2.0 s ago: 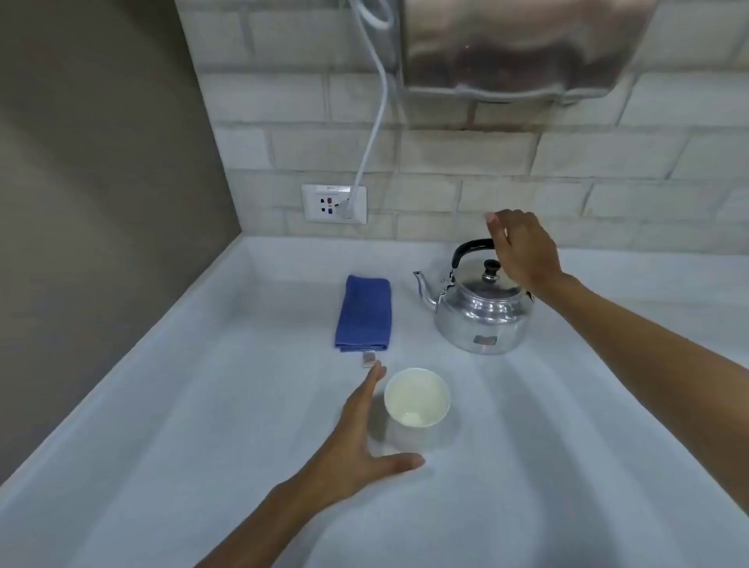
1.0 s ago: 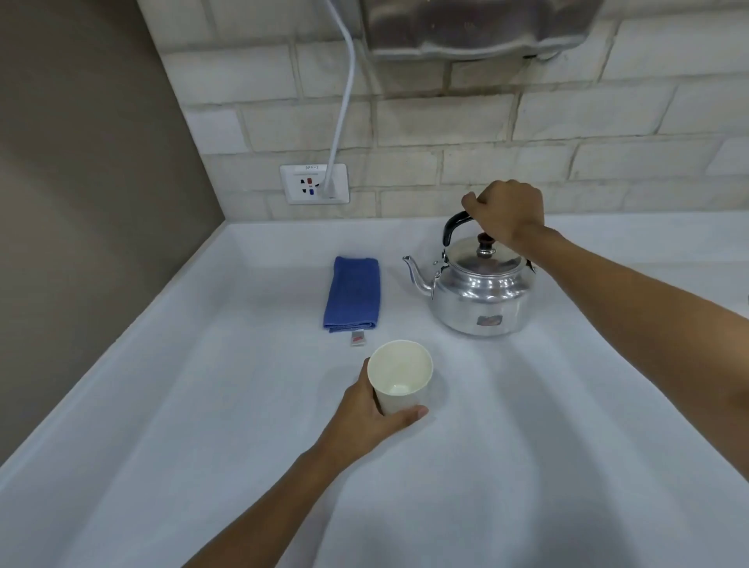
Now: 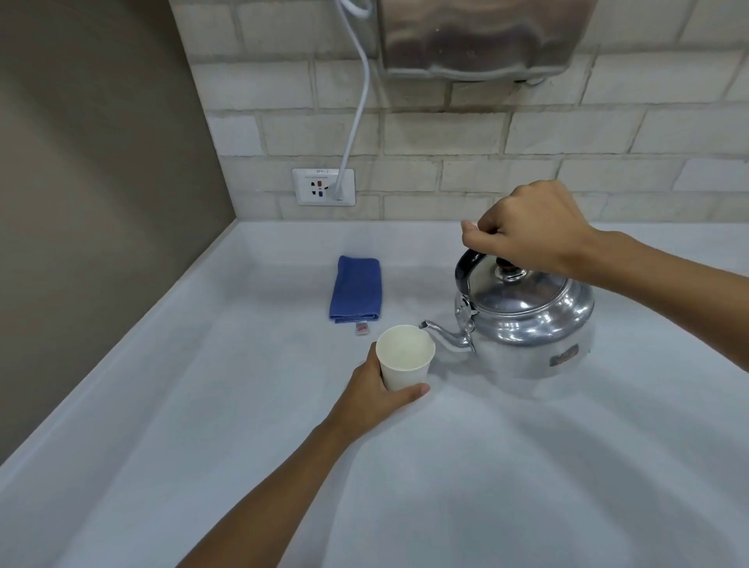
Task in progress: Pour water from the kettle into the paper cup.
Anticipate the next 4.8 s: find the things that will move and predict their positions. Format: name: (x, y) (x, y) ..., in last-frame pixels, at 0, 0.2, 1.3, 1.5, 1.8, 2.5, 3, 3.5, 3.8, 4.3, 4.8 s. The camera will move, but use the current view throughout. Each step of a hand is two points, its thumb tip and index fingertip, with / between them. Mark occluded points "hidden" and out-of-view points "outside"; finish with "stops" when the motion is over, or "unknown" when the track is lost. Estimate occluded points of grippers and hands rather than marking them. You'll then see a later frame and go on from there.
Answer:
silver kettle with black handle: (527, 322) (524, 316) (520, 299) (520, 299) (520, 297) (525, 298) (527, 299) (530, 296) (536, 291) (540, 288) (545, 286)
right hand: (468, 218)/(507, 237) (458, 221)/(503, 237) (441, 214)/(495, 226) (440, 214)/(493, 225) (439, 213)/(494, 225) (442, 213)/(498, 226) (442, 214)/(496, 224) (445, 212)/(502, 222) (447, 206)/(503, 217) (452, 201)/(511, 211) (455, 199)/(511, 209)

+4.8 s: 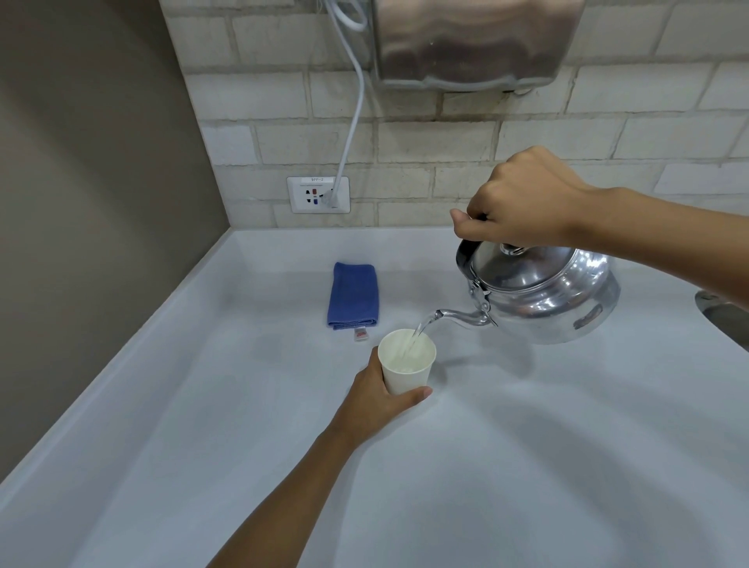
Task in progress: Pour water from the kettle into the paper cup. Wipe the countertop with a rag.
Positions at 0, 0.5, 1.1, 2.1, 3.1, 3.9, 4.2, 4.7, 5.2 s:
silver kettle with black handle: (545, 287) (548, 285) (549, 283) (551, 282) (537, 300) (470, 297) (454, 289) stops
left hand: (434, 388)/(401, 341) (433, 388)/(400, 341) (434, 389)/(401, 342) (433, 389)/(403, 344) (434, 389)/(404, 345) (435, 391)/(403, 347) (434, 389)/(404, 346) (434, 390)/(404, 348) (346, 396)/(329, 341)
right hand: (455, 205)/(509, 213) (458, 201)/(515, 209) (457, 199)/(515, 206) (458, 195)/(515, 205) (452, 212)/(506, 223) (463, 202)/(489, 220) (450, 204)/(470, 224) (445, 205)/(466, 234) (465, 359)/(480, 332)

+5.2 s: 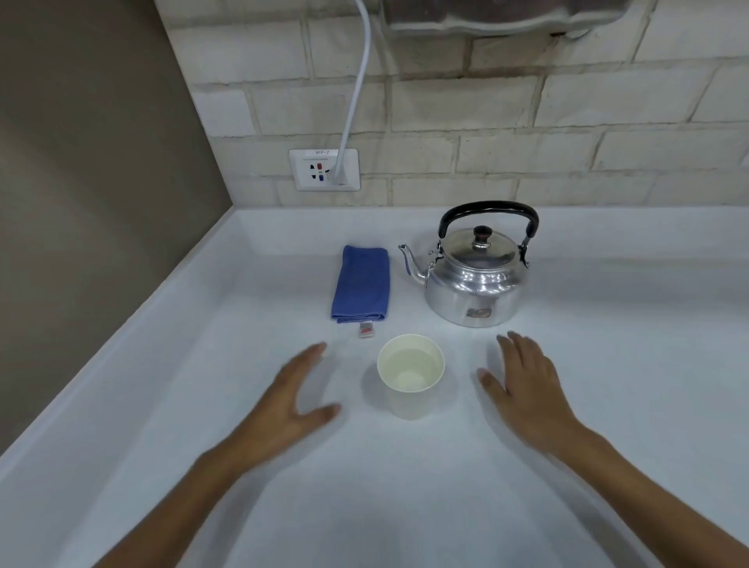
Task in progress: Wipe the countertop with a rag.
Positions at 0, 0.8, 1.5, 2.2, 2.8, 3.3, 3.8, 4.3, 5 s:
folded blue rag: (362, 283) (364, 285) (336, 341) (285, 409) (262, 479) (283, 512) (395, 532) (387, 529) (525, 450)
left hand: (341, 406)/(326, 343) (380, 274)/(370, 255) (350, 332)/(354, 303) (300, 395)/(293, 356) (279, 457)/(271, 409) (305, 493)/(296, 441) (409, 491)/(386, 430) (342, 387)/(331, 353) (344, 391)/(333, 356)
right hand: (482, 367)/(502, 335) (485, 381)/(500, 340) (475, 382)/(495, 345) (475, 383)/(496, 346) (475, 383)/(496, 347) (475, 384)/(495, 347) (477, 383)/(498, 348) (333, 505)/(361, 438) (486, 422)/(507, 379)

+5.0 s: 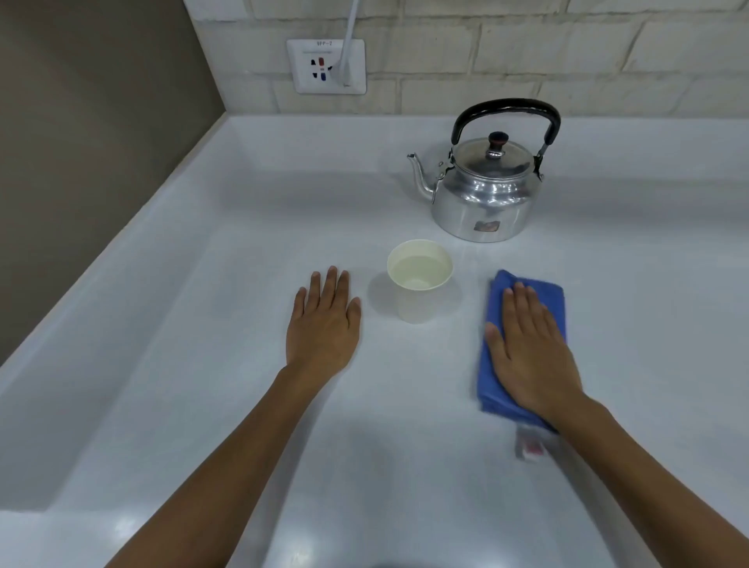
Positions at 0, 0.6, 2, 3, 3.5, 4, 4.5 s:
folded blue rag: (523, 349) (496, 304) (533, 382) (417, 413) (290, 333) (341, 308) (369, 259)
left hand: (351, 299)/(340, 267) (351, 298)/(340, 267) (350, 299)/(339, 268) (446, 380)/(420, 328) (317, 305)/(302, 272) (371, 297)/(378, 260) (392, 256)/(408, 227)
right hand: (489, 323)/(511, 287) (466, 292)/(457, 256) (498, 362)/(517, 318) (477, 295)/(486, 264) stops

